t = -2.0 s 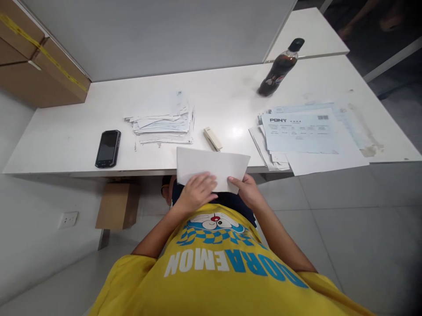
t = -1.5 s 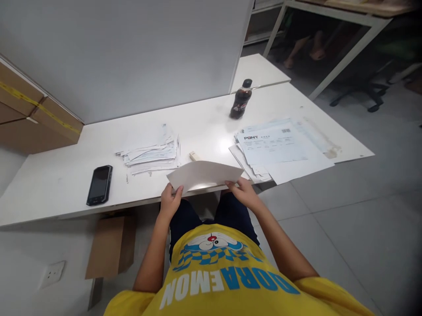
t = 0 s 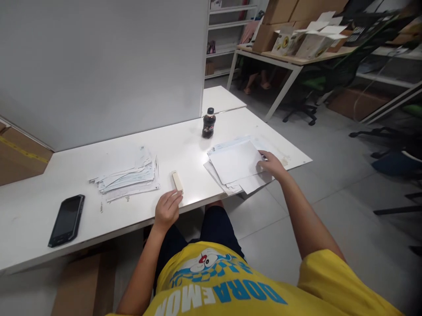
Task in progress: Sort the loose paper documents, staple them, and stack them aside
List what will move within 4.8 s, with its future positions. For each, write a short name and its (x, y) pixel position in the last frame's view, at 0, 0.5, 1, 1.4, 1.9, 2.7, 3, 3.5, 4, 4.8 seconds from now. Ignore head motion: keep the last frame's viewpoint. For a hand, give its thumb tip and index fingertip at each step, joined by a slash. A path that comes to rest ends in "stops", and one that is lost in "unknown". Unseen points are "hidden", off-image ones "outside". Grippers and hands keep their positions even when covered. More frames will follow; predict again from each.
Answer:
white paper set with blank top: (236, 161) (243, 165) (248, 165) (248, 165) (248, 165) (248, 165) hidden hidden hidden hidden
handwritten white sheet: hidden hidden (133, 170) (122, 173) (171, 214) (190, 205) (250, 160) (244, 170) (263, 169) (263, 169)
blank white sheet: hidden hidden hidden hidden hidden (127, 172) (127, 172) (136, 169) (180, 190) (242, 164)
PONY testing report cover: hidden hidden hidden hidden hidden hidden hidden (117, 172) (117, 172) (125, 169)
left hand: (177, 204)/(188, 198) (249, 186)/(229, 162) (149, 161)/(137, 151) (125, 179)/(131, 180) (145, 227)/(144, 228) (168, 218)/(172, 214) (145, 183)/(149, 180) (140, 177)/(143, 171) (175, 208)/(179, 198) (139, 175)/(130, 165)
right hand: (261, 162)/(257, 152) (259, 158)/(265, 152) (252, 207)/(251, 198) (203, 242)/(197, 244) (188, 213)/(187, 208) (214, 204)/(213, 199) (267, 163)/(268, 150) (244, 170)/(243, 160) (206, 200)/(203, 189) (256, 169)/(264, 157)

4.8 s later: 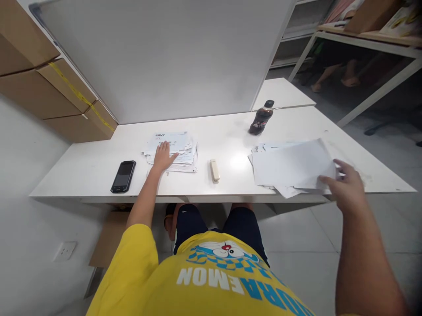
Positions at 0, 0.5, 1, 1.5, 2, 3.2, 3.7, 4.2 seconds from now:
PONY testing report cover: (170, 143) (205, 171) (223, 182) (227, 187) (226, 181) (227, 192) stops
white sheet with gray table: hidden (167, 142) (168, 142) (184, 144) (267, 151) (288, 152) (288, 152) hidden
blank white sheet: hidden hidden hidden hidden hidden (170, 134) (271, 141) (278, 162)
left hand: (178, 152)/(172, 142) (205, 182)/(214, 172) (179, 156)/(173, 146) (176, 148)/(177, 140) (302, 169)/(308, 166) (164, 140)/(165, 142) (265, 153)/(266, 153) (234, 151)/(239, 146)
right hand: (312, 174)/(329, 163) (251, 193)/(241, 184) (239, 192)/(236, 187) (242, 198)/(240, 195) (243, 196)/(241, 195) (246, 201)/(244, 197) (244, 197)/(243, 193) (244, 198)/(242, 192)

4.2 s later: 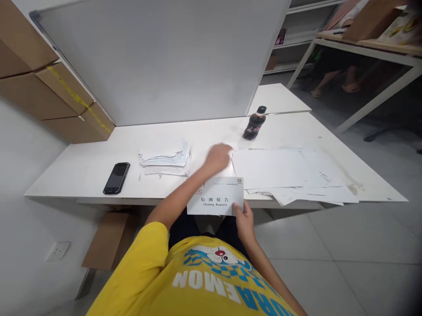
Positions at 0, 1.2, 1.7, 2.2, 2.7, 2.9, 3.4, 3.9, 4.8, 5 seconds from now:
PONY testing report cover: (216, 197) (214, 196) (218, 213) (221, 211) (223, 220) (224, 220) (219, 217) (229, 224) stops
blank white sheet: hidden (161, 151) (165, 155) (177, 133) (271, 160) (269, 161) (269, 161) hidden hidden hidden
blank white sheet: hidden hidden hidden hidden (160, 147) (160, 147) (156, 142) (190, 151) (273, 172) (273, 172)
blank white sheet: hidden hidden hidden hidden hidden hidden hidden hidden (165, 153) (196, 154)
left hand: (226, 155)/(232, 151) (300, 196)/(299, 185) (191, 151)/(182, 138) (190, 123)/(193, 123) (305, 175)/(301, 162) (206, 149)/(203, 137) (156, 143)/(156, 142) unknown
right hand: (234, 203)/(234, 197) (234, 212)/(233, 203) (238, 222)/(239, 214) (242, 221)/(243, 213) (241, 224)/(239, 214) (248, 227)/(245, 220) (241, 223)/(241, 217) (245, 226)/(244, 220) (248, 228)/(247, 223) (250, 229)/(250, 223)

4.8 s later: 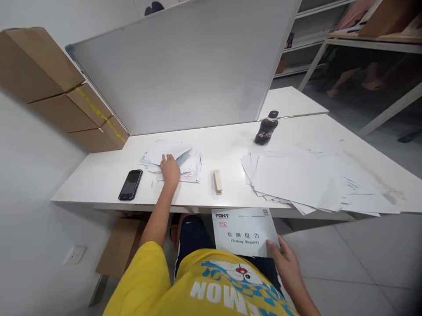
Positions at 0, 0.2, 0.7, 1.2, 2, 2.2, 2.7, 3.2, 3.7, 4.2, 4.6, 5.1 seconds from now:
PONY testing report cover: (245, 233) (246, 231) (275, 247) (251, 241) (230, 207) (242, 210) hidden hidden hidden hidden hidden hidden
blank white sheet: (177, 159) (208, 159) (316, 184) (311, 181) (311, 181) (311, 181) (311, 181) (311, 181) (311, 181) (311, 181) (311, 181) hidden
pale blue PONY results form: hidden hidden (203, 154) (202, 157) (194, 197) (200, 202) (223, 209) (221, 194) (231, 211) (246, 201) (244, 198) (304, 177)
left hand: (175, 161)/(174, 154) (219, 156)/(223, 140) (374, 205)/(354, 186) (201, 169)/(188, 155) (208, 213)/(207, 209) (211, 219)/(211, 217) (219, 228)/(219, 229) (197, 198)/(189, 189) (195, 197)/(199, 198) (226, 189)/(229, 181) (222, 190)/(227, 180) (254, 187)/(251, 173)
right hand: (266, 239)/(265, 232) (268, 240)/(267, 233) (287, 253)/(286, 248) (281, 246)/(276, 241) (237, 216)/(239, 206) (245, 221)/(249, 210) (238, 221)/(238, 212) (243, 205)/(241, 197) (256, 214)/(255, 200) (274, 210)/(269, 195) (274, 206)/(271, 191) (339, 186)/(377, 176)

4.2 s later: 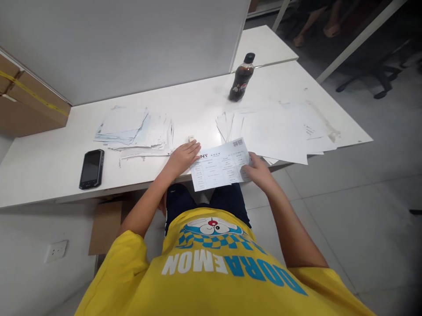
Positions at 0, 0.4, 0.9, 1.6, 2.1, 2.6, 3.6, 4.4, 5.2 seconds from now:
pale blue PONY results form: (220, 165) (218, 162) (269, 131) (273, 130) stops
white paper with faint text: hidden hidden hidden hidden (144, 134) (190, 167) (208, 180) (201, 168) (176, 166)
left hand: (200, 156)/(203, 149) (197, 158)/(200, 147) (226, 149)/(223, 136) (183, 132)/(191, 124) (140, 134)/(144, 133) (173, 179)/(172, 175) (185, 195)/(184, 199) (183, 181)/(182, 184) (159, 170)/(160, 174)
right hand: (244, 167)/(240, 155) (244, 164)/(241, 150) (295, 135)/(322, 121) (323, 150)/(322, 139) (290, 181)/(279, 175) (215, 178)/(213, 166) (229, 181)/(229, 173) (208, 161)/(196, 160) (204, 191)/(190, 180)

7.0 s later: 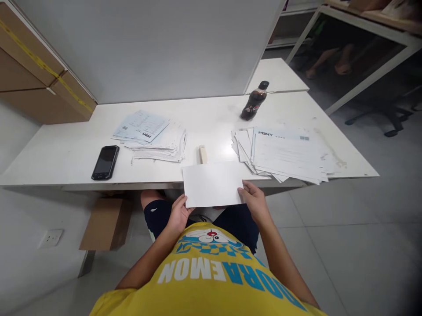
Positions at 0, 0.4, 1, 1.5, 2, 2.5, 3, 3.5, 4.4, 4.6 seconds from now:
white paper set with blank back: (214, 184) (212, 187) (206, 178) (205, 184) (346, 140) (291, 157) stops
PONY printed table sheets: (145, 126) (145, 126) (145, 126) (145, 126) (143, 126) (161, 138) (185, 182) (181, 175) (202, 162) (205, 153)
left hand: (189, 196)/(189, 194) (193, 193)/(194, 190) (193, 182)/(194, 181) (190, 189)/(190, 184) (154, 136)/(143, 127) (154, 160)/(160, 151) (167, 203)/(173, 199) (157, 199)/(169, 185) (184, 177)/(183, 170) (177, 166)/(175, 163)
right hand: (237, 187)/(236, 181) (238, 186)/(238, 177) (210, 176)/(199, 169) (204, 204)/(193, 185) (271, 184)/(268, 169) (268, 169)/(259, 170) (207, 179)/(196, 180) (197, 184)/(191, 180) (220, 176)/(214, 168) (235, 165)/(240, 153)

